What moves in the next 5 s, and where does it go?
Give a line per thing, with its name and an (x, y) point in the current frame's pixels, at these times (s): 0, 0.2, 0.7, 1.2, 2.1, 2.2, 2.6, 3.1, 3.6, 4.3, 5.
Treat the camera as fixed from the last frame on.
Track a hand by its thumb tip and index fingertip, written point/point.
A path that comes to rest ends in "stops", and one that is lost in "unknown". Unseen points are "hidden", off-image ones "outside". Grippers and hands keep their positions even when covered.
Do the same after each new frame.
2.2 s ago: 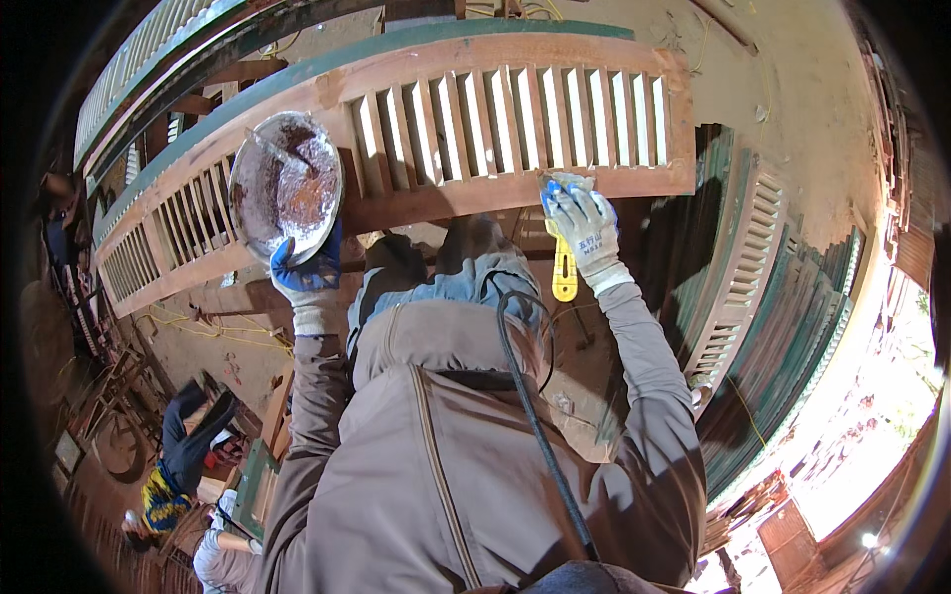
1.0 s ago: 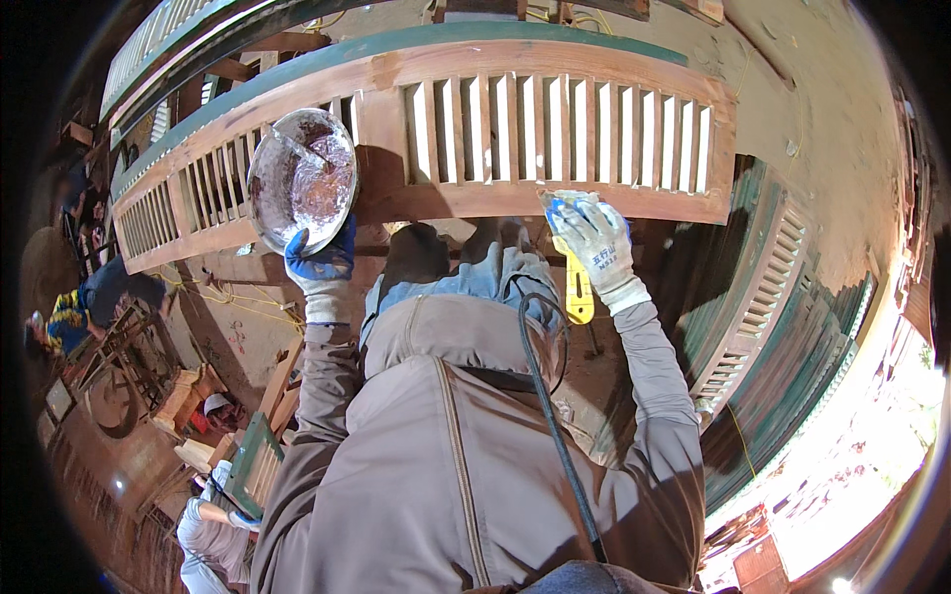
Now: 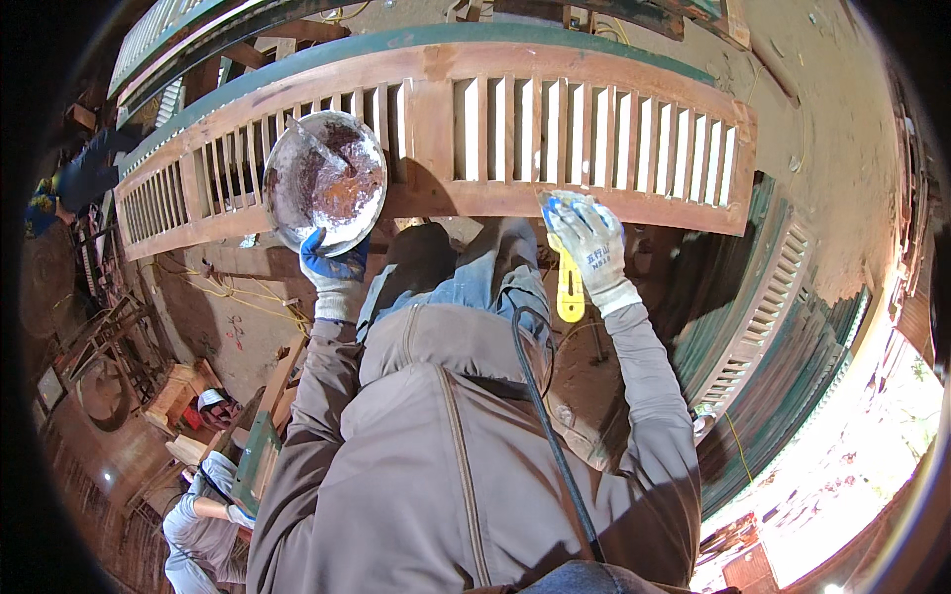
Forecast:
round metal bowl of brown filler: (325, 183) (324, 182) (394, 149) (399, 150) (289, 185) (288, 187) (288, 187) (285, 187) (287, 187) (359, 168) (424, 171)
putty knife with yellow handle: (568, 255) (558, 257) (460, 256) (419, 238) (521, 266) (510, 263) (501, 265) (520, 268) (531, 268) (512, 282) (485, 280)
left hand: (317, 232)/(329, 206) (315, 233)/(329, 208) (368, 225)/(366, 213) (349, 194)/(352, 165) (260, 231)/(284, 205) (259, 234)/(283, 208) (258, 231)/(280, 208) (256, 231)/(271, 214) (255, 235)/(266, 217) (306, 217)/(320, 202) (353, 211)/(374, 192)
right hand: (562, 236)/(554, 211) (554, 242)/(542, 217) (445, 230)/(434, 202) (423, 226)/(410, 202) (519, 249)/(507, 226) (506, 246)/(494, 225) (496, 251)/(486, 230) (515, 248)/(508, 225) (525, 246)/(514, 229) (514, 264)/(500, 240) (480, 260)/(467, 234)

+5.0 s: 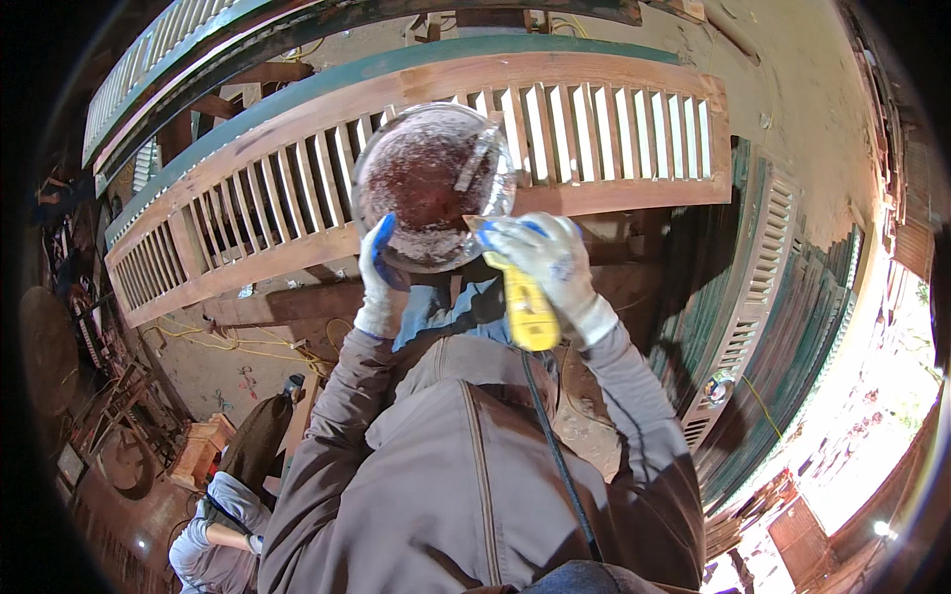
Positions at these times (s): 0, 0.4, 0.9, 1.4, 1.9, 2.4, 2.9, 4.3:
round metal bowl of brown filler: (432, 187) (372, 197) (344, 201) (321, 209) (318, 206) (311, 212) stops
putty knife with yellow handle: (514, 276) (578, 258) (573, 255) (640, 250) (642, 247) (679, 243) (683, 240) (678, 257)
left hand: (370, 234)/(386, 213) (327, 246)/(335, 229) (313, 249)/(321, 232) (305, 253)/(309, 239) (302, 245)/(316, 230) (297, 250)/(309, 236) stops
right hand: (507, 259)/(492, 237) (573, 242)/(562, 224) (567, 237)/(556, 218) (635, 233)/(635, 216) (636, 231)/(635, 214) (676, 227)/(679, 211) (679, 224)/(682, 206) (672, 239)/(674, 222)

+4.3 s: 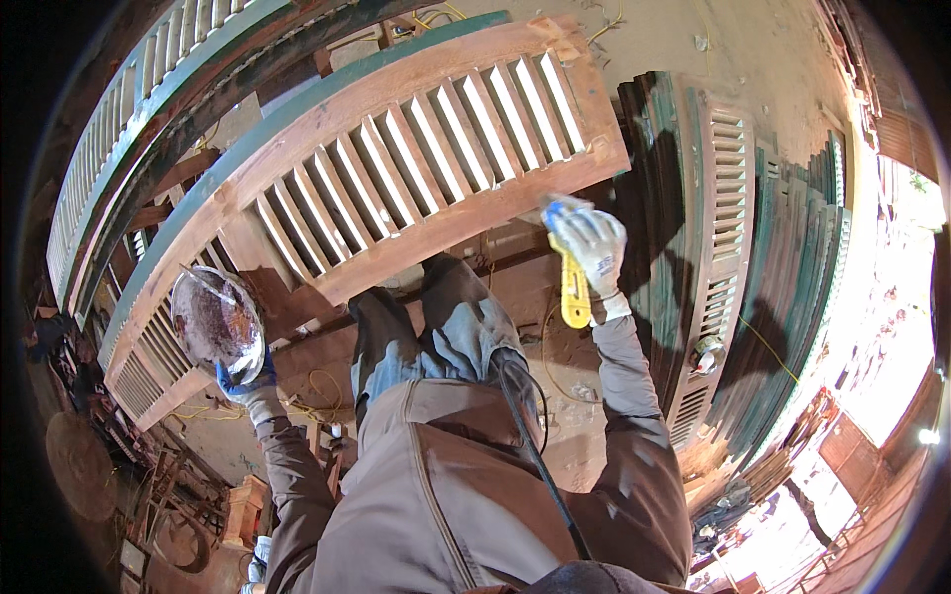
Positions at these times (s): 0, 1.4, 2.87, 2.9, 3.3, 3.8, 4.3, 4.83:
round metal bowl of brown filler: (218, 325) (224, 324) (290, 289) (289, 290) (289, 285) (289, 270) (277, 272) (293, 264)
putty knife with yellow handle: (571, 260) (590, 240) (455, 137) (453, 137) (454, 117) (408, 136) (338, 283) (320, 280)
left hand: (219, 360)/(227, 339) (221, 363)/(232, 343) (290, 349)/(289, 337) (292, 346)/(291, 334) (295, 343)/(293, 330) (312, 328)/(304, 321) (314, 327)/(294, 314) (318, 323)/(304, 312)
right hand: (561, 239)/(553, 220) (578, 220)/(572, 199) (441, 128)/(404, 124) (440, 127)/(402, 124) (433, 115)/(405, 106) (381, 144)/(352, 129) (313, 274)/(300, 276) (307, 274)/(288, 274)

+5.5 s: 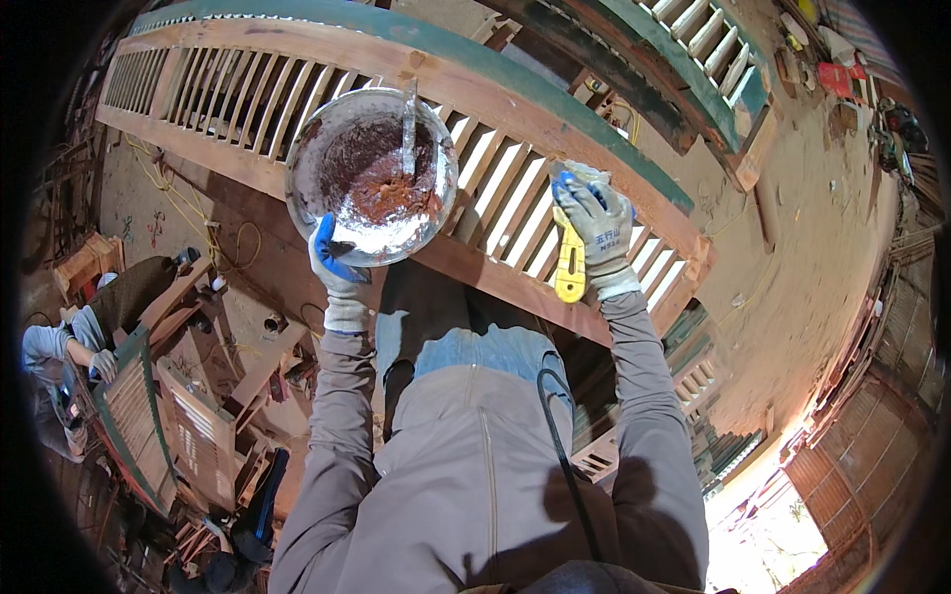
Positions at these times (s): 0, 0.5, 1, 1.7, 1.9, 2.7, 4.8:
round metal bowl of brown filler: (371, 177) (368, 180) (368, 179) (361, 176) (358, 181) (345, 177) (327, 178)
putty knife with yellow handle: (572, 230) (587, 241) (635, 234) (608, 258) (616, 268) (610, 271) (651, 314)
left hand: (325, 234)/(324, 216) (323, 236)/(324, 218) (325, 235)/(324, 217) (317, 232)/(319, 215) (317, 234)/(318, 215) (304, 230)/(306, 212) (290, 224)/(297, 209)
right hand: (567, 215)/(563, 196) (572, 218)/(570, 196) (622, 212)/(621, 192) (603, 240)/(602, 222) (608, 248)/(610, 230) (609, 254)/(608, 235) (661, 292)/(664, 275)

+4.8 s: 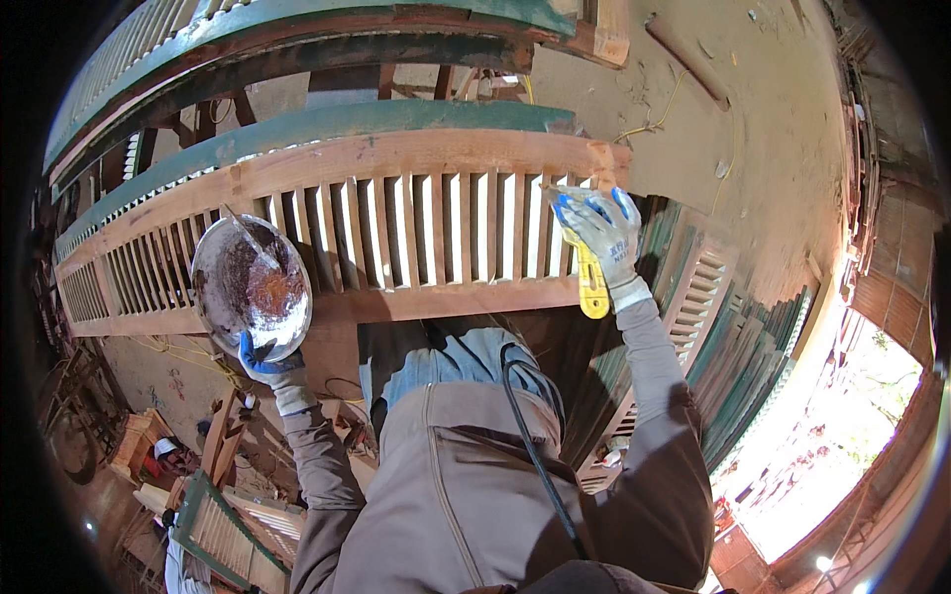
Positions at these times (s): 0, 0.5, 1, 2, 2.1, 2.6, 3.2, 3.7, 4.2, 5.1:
round metal bowl of brown filler: (251, 290) (253, 289) (265, 278) (277, 404) (265, 397) (209, 381) (194, 383) (180, 369) (132, 332) (111, 314)
putty knife with yellow handle: (585, 251) (640, 246) (652, 214) (396, 165) (389, 176) (213, 304) (228, 422) (161, 403) (176, 329) (204, 359)
left hand: (244, 341)/(243, 326) (244, 343)/(243, 326) (249, 336)/(253, 322) (284, 448)/(276, 426) (272, 442)/(266, 420) (226, 425)/(221, 416) (210, 426)/(203, 408) (188, 415)/(183, 393) (129, 374)/(129, 358) (104, 348)/(109, 327)
right hand: (585, 223)/(578, 204) (621, 214)/(620, 192) (636, 207)/(636, 193) (372, 187)/(353, 168) (372, 198)/(351, 177) (204, 314)/(199, 290) (222, 416)/(221, 408) (167, 414)/(155, 404) (180, 342)/(166, 324) (203, 345)/(191, 335)

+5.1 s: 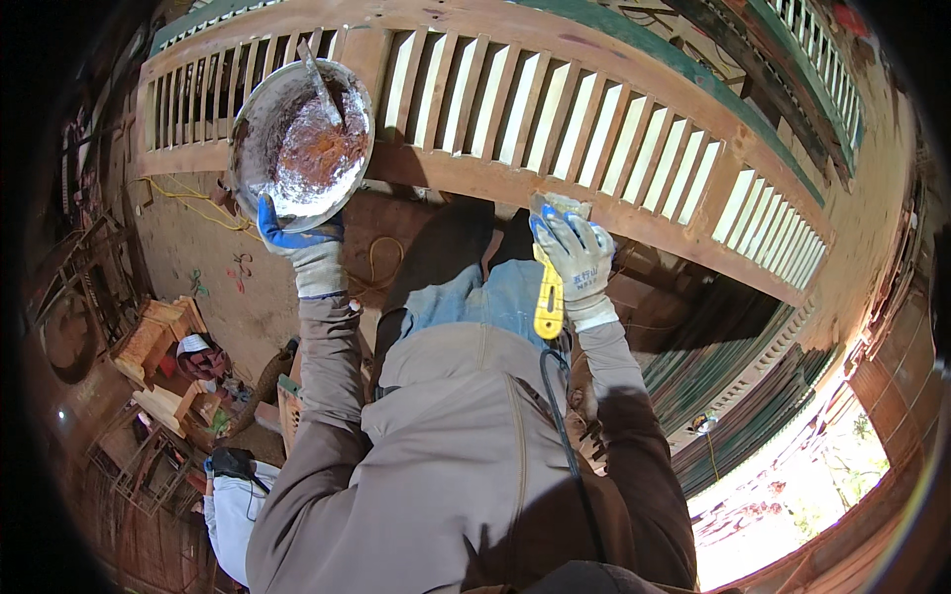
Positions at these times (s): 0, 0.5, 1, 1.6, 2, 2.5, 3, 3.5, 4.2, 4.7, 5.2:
round metal bowl of brown filler: (303, 146) (301, 132) (301, 125) (293, 125) (287, 129) (286, 131) (285, 128) (283, 134) (284, 127) (291, 125) (298, 127)
putty knife with yellow handle: (553, 266) (553, 267) (545, 279) (564, 268) (578, 275) (600, 286) (616, 284) (628, 300) (625, 286) (625, 291) (651, 300)
left hand: (264, 200)/(279, 168) (263, 183)/(279, 153) (267, 177)/(284, 150) (264, 177)/(280, 150) (261, 182)/(268, 159) (269, 182)/(260, 165) (272, 180)/(258, 168) (261, 181)/(269, 159) (262, 177)/(269, 154) (265, 175)/(274, 152) (272, 180)/(284, 153)
right hand: (546, 246)/(540, 229) (547, 248)/(537, 230) (540, 258)/(530, 238) (562, 253)/(552, 229) (578, 260)/(570, 241) (592, 265)/(587, 245) (607, 263)/(605, 245) (623, 278)/(620, 261) (628, 276)/(629, 254) (628, 273)/(630, 254) (650, 275)/(655, 253)

